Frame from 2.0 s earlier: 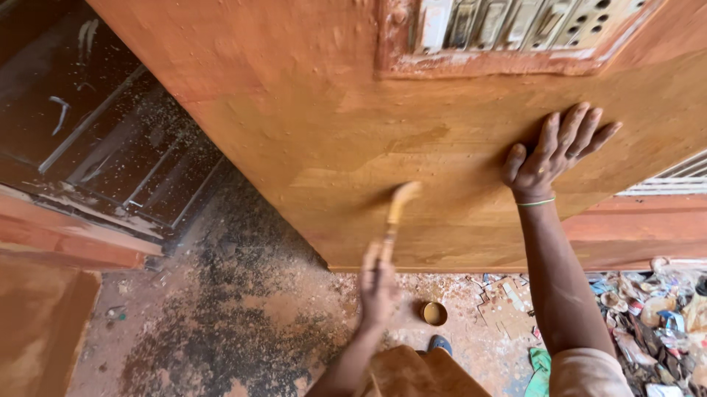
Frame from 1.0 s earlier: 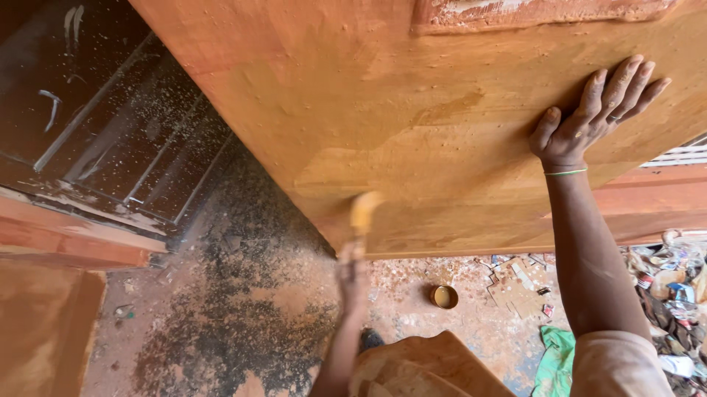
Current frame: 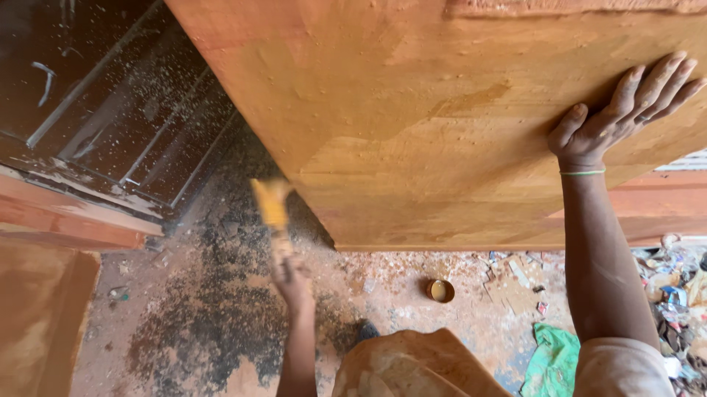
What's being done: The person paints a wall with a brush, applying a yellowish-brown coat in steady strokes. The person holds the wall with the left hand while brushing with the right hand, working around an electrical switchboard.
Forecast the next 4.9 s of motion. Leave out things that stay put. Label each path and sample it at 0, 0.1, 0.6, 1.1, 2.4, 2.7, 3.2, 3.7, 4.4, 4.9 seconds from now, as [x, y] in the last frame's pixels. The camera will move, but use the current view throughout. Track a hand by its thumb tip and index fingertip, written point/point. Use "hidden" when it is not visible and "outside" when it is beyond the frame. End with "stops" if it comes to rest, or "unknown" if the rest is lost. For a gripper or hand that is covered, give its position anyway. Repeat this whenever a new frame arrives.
wide paintbrush with wooden handle: [276, 221] [250, 227] [392, 222] [303, 225] [333, 211] [293, 222] [414, 210] [314, 211] [267, 201] [332, 219]
left hand: [291, 252]/[285, 240] [270, 257]/[259, 244] [384, 256]/[390, 265] [320, 248]/[312, 238] [345, 250]/[332, 228] [324, 243]/[299, 229] [407, 252]/[400, 227] [333, 243]/[318, 225] [279, 255]/[270, 229] [330, 249]/[331, 234]
right hand: [582, 107]/[638, 69] [585, 103]/[642, 65] [581, 103]/[640, 65] [580, 105]/[638, 67] [519, 139]/[554, 107] [497, 155]/[524, 129] stops

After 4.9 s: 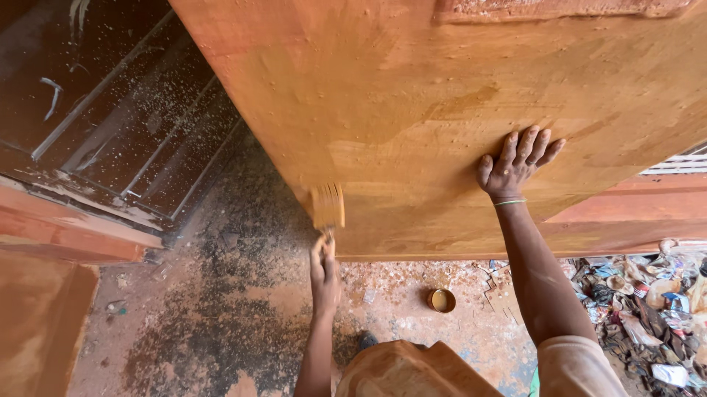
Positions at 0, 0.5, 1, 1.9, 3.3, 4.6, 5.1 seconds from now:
wide paintbrush with wooden handle: [329, 224] [320, 187] [334, 200] [279, 195] [382, 236] [419, 237] [511, 150]
left hand: [328, 253]/[329, 238] [316, 239]/[313, 209] [329, 244]/[325, 217] [280, 245]/[273, 222] [380, 262]/[372, 244] [414, 265]/[407, 246] [497, 232]/[486, 185]
right hand: [489, 154]/[514, 130] [488, 156]/[515, 131] [491, 156]/[518, 133] [491, 156]/[519, 132] [489, 154]/[516, 130] [487, 159]/[510, 133] [534, 165]/[550, 136]

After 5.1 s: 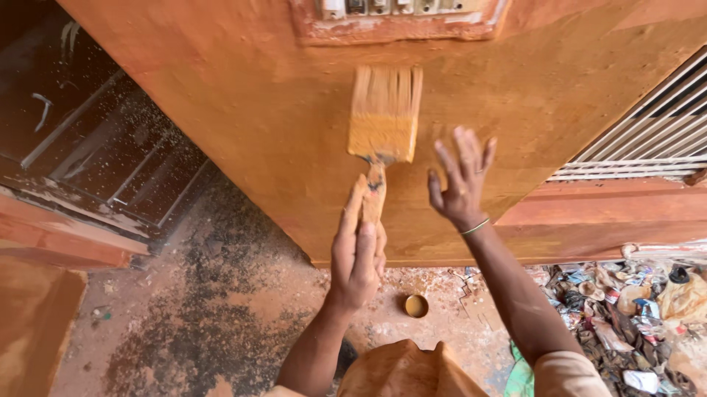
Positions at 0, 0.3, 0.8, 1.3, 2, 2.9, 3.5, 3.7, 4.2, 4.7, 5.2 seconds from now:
wide paintbrush with wooden handle: [380, 151] [393, 176] [403, 216] [425, 175] [437, 186] [364, 244] [348, 200] [311, 244] [329, 222] [286, 231] [328, 229]
left hand: [368, 223]/[365, 182] [387, 211]/[381, 185] [399, 241]/[393, 226] [421, 222]/[412, 197] [423, 222]/[421, 200] [359, 271]/[357, 257] [341, 229]/[345, 219] [312, 269]/[315, 264] [344, 253]/[323, 238] [295, 262]/[288, 249] [331, 259]/[322, 244]
right hand: [432, 166]/[438, 139] [461, 130]/[474, 102] [465, 132]/[476, 105] [467, 131]/[476, 106] [468, 129]/[477, 104] [474, 131]/[486, 104] [440, 95]/[457, 56] [442, 95]/[458, 57] [446, 97]/[465, 60] [443, 93]/[462, 57] [443, 92]/[462, 56]

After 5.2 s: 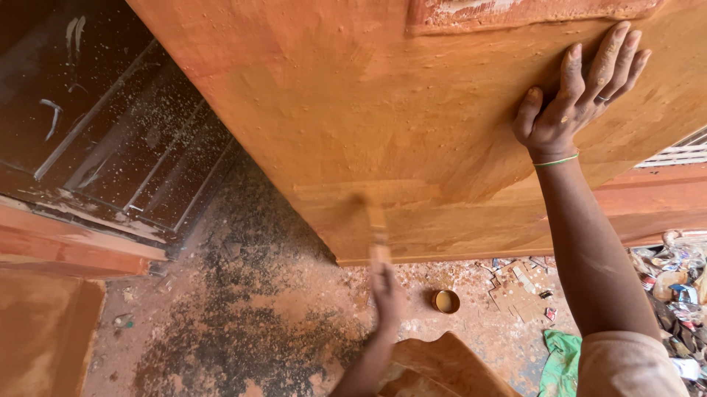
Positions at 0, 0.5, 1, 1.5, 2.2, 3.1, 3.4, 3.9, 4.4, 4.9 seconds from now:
wide paintbrush with wooden handle: [379, 234] [298, 239] [401, 222] [270, 235] [360, 204] [389, 188] [240, 215] [437, 188] [237, 228] [454, 217]
left hand: [386, 266]/[372, 250] [320, 269]/[310, 257] [408, 262]/[393, 239] [299, 264]/[275, 252] [365, 248]/[359, 223] [389, 231]/[391, 209] [275, 254]/[256, 236] [415, 241]/[411, 207] [280, 256]/[253, 241] [429, 263]/[428, 237]

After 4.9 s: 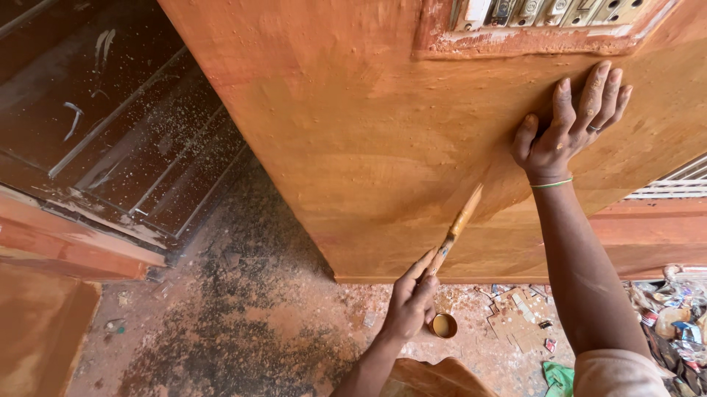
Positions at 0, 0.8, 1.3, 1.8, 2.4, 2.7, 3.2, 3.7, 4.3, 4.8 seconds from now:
wide paintbrush with wooden handle: [454, 232] [352, 218] [463, 227] [642, 217] [588, 202] outside [508, 262] [699, 181] [582, 221] [535, 248]
left hand: [427, 276]/[428, 250] [377, 261]/[358, 236] [471, 278]/[455, 247] [513, 270]/[512, 255] [490, 169]/[470, 126] stops
right hand: [537, 114]/[565, 80] [536, 124]/[561, 90] [479, 244]/[474, 224] [611, 242]/[613, 232] [587, 225]/[578, 210] outside [518, 278]/[508, 265] [699, 227]/[702, 192] [590, 244]/[576, 231] [538, 265]/[537, 265]

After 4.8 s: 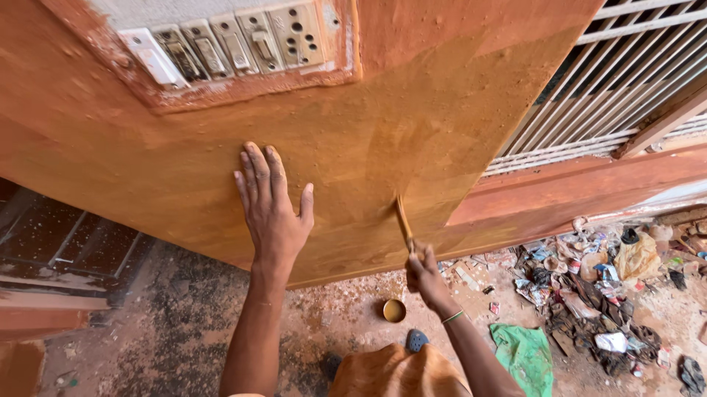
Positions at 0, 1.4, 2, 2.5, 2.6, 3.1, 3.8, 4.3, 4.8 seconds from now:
wide paintbrush with wooden handle: [409, 237] [338, 261] [507, 214] [414, 210] [473, 203] [380, 216] [473, 182] [527, 168] [360, 224]
right hand: [413, 253]/[414, 252] [360, 278]/[351, 268] [494, 224]/[493, 225] [419, 227]/[410, 223] [470, 218]/[464, 216] [392, 241]/[383, 239] [458, 208]/[463, 197] [535, 205]/[531, 186] [389, 248]/[380, 234]

